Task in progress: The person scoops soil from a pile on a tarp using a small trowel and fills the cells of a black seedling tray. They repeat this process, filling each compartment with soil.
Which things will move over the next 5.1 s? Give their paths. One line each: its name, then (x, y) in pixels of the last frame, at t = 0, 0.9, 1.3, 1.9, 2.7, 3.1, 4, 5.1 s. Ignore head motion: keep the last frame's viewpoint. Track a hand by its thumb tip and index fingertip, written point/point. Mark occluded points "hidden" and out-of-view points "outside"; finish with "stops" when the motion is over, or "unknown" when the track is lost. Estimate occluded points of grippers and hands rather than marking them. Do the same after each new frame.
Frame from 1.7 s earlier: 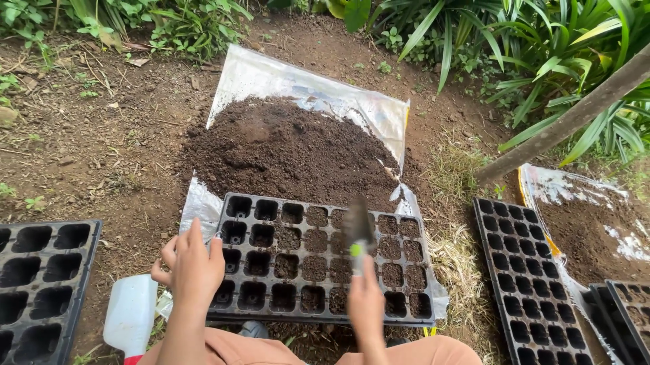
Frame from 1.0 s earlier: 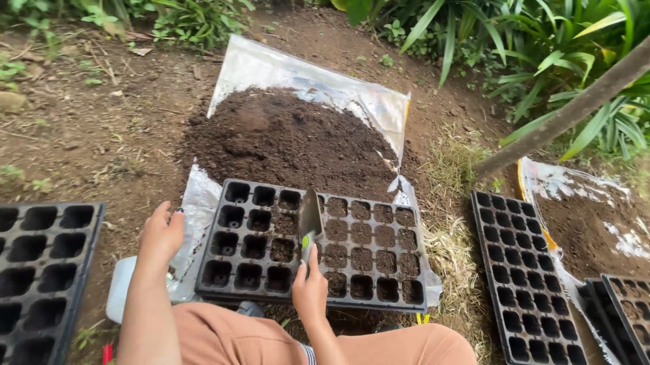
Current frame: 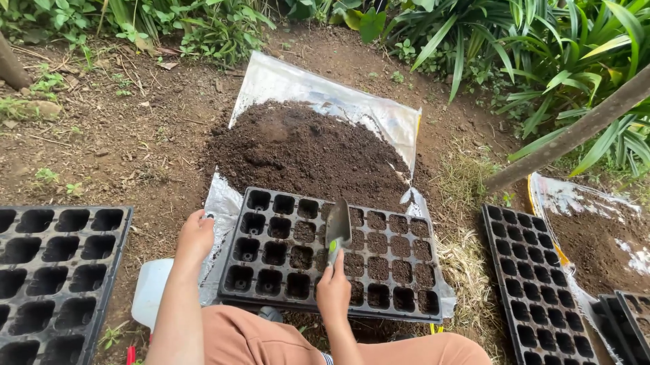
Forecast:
small metal trowel with grey and green handle: (336, 238) (348, 189) (326, 171) (360, 193) (331, 233) (330, 262) (316, 292) (330, 274)
left hand: (207, 219)/(203, 211) (236, 223)/(226, 207) (226, 218)/(216, 203) (220, 205)/(210, 195) (223, 206)/(216, 196) (224, 207)/(216, 197) (220, 208)/(213, 199) (218, 210)/(209, 201)
right hand: (330, 267)/(343, 249) (366, 190)/(362, 198) (334, 178)/(332, 173) (377, 212)/(371, 201) (336, 267)/(345, 244) (333, 304)/(340, 277) (315, 344)/(322, 309) (359, 299)/(348, 277)

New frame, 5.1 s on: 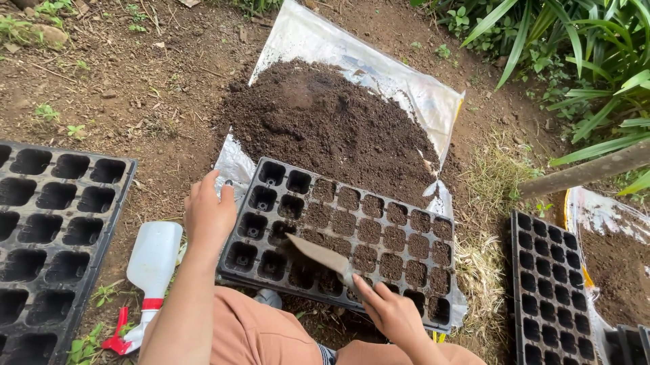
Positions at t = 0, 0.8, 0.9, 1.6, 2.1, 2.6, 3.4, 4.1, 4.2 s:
small metal trowel with grey and green handle: (338, 269) (371, 216) (343, 229) (424, 200) (397, 176) (357, 142) (340, 262) (314, 239) (311, 233)
left hand: (224, 186)/(216, 173) (223, 185)/(216, 173) (223, 185)/(217, 173) (223, 182)/(215, 168) (216, 179)/(206, 164) (227, 173)/(219, 160) (236, 174)/(227, 159) stops
right hand: (365, 301)/(357, 276) (366, 252)/(380, 227) (347, 268)/(352, 242) (418, 226)/(422, 216) (370, 176)/(390, 180) (350, 151)/(356, 150) (327, 306)/(342, 282) (303, 277)/(317, 255) (300, 269)/(312, 250)

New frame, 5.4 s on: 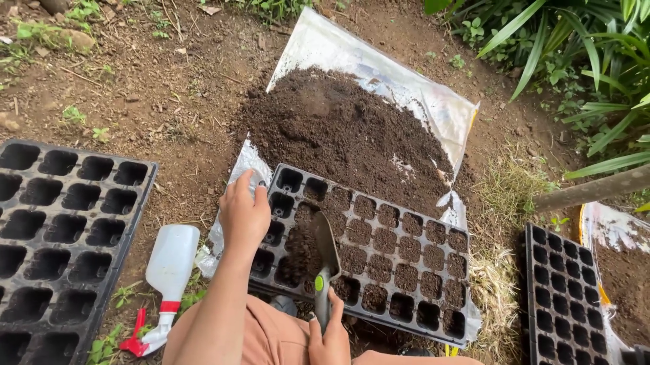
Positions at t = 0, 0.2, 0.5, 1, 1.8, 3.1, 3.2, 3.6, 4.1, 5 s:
small metal trowel with grey and green handle: (325, 272) (323, 281) (313, 280) (357, 271) (353, 236) (393, 270) (377, 295) (313, 258) (289, 233) (354, 152)
left hand: (257, 187)/(251, 172) (258, 186)/(250, 171) (257, 188)/(249, 172) (256, 189)/(249, 173) (257, 187)/(249, 172) (256, 185)/(248, 171) (257, 185)/(250, 170) (261, 191)/(255, 176) (256, 187)/(249, 173) (280, 203)/(273, 187)
right hand: (314, 318)/(330, 289) (315, 328)/(330, 296) (309, 328)/(322, 294) (344, 312)/(361, 290) (337, 269)/(350, 254) (374, 303)/(396, 290) (358, 330)/(382, 314) (309, 300)/(320, 275) (282, 269)/(296, 246) (345, 161)/(360, 161)

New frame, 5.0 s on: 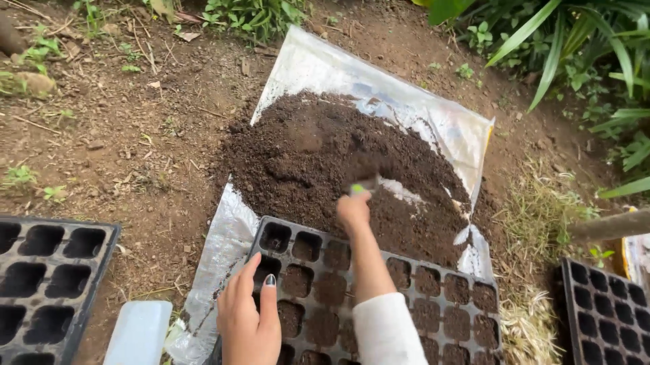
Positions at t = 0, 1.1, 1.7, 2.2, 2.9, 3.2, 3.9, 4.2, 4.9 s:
small metal trowel with grey and green handle: (359, 187) (354, 300) (325, 342) outside outside (350, 273) (406, 261) (347, 206) (394, 249)
left hand: (267, 283)/(259, 257) (230, 310)/(226, 276) (192, 303)/(197, 277) (197, 307)/(196, 280) (199, 309)/(200, 280) (203, 308)/(197, 283) (218, 264)/(218, 245) (227, 268)/(226, 244) (221, 270)/(217, 246)
right hand: (348, 199)/(366, 197) (351, 349)/(359, 319) outside outside outside (360, 318)/(364, 280) (418, 288)/(410, 278) (357, 218)/(352, 215) (420, 283)/(411, 258)

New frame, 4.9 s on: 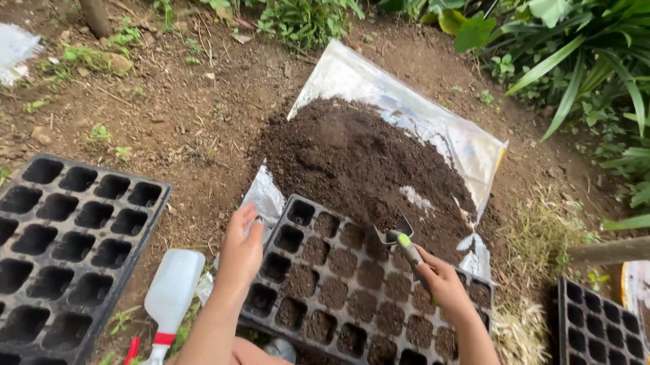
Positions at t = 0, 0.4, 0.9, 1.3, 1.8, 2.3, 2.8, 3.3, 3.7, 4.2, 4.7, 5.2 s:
small metal trowel with grey and green handle: (398, 235) (369, 270) (369, 284) (363, 309) (368, 334) (379, 309) (350, 246) (344, 305) (354, 295) (347, 322) (314, 329) (317, 173)
left hand: (257, 220)/(253, 204) (256, 223)/(250, 207) (255, 221)/(250, 205) (256, 222)/(251, 206) (256, 223)/(252, 208) (256, 224)/(250, 207) (257, 223)/(249, 207) (255, 222)/(250, 206) (255, 222)/(250, 205) (257, 223)/(251, 207) (244, 231)/(241, 216) (284, 233)/(284, 208)
right hand: (418, 265)/(413, 246) (393, 301)/(387, 278) (394, 319)/(390, 293) (390, 346)/(384, 315) outside/(389, 338) (410, 352)/(401, 313) (372, 277)/(365, 249) (370, 340)/(361, 310) (376, 330)/(374, 299) outside/(366, 333) (314, 356)/(329, 323) (330, 191)/(324, 195)

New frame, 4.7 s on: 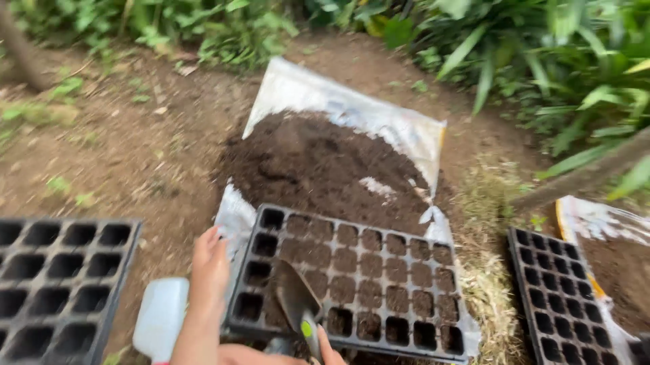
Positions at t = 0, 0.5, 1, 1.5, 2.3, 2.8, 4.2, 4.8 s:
small metal trowel with grey and green handle: (306, 318) (281, 180) (298, 178) (312, 181) (394, 273) (383, 300) (359, 304) (339, 324)
left hand: (222, 239)/(217, 228) (260, 235)/(256, 214) (252, 233)/(245, 216) (258, 234)/(249, 215) (257, 233)/(248, 216) (241, 237)/(235, 222) (251, 261)/(247, 245) (250, 266)/(248, 248)
right hand: (310, 341)/(318, 310) (296, 193)/(291, 198) (312, 189)/(304, 192) (318, 189)/(318, 186) (419, 306)/(411, 282) (419, 327)/(403, 299) (395, 333)/(380, 307) (354, 361)/(353, 329)

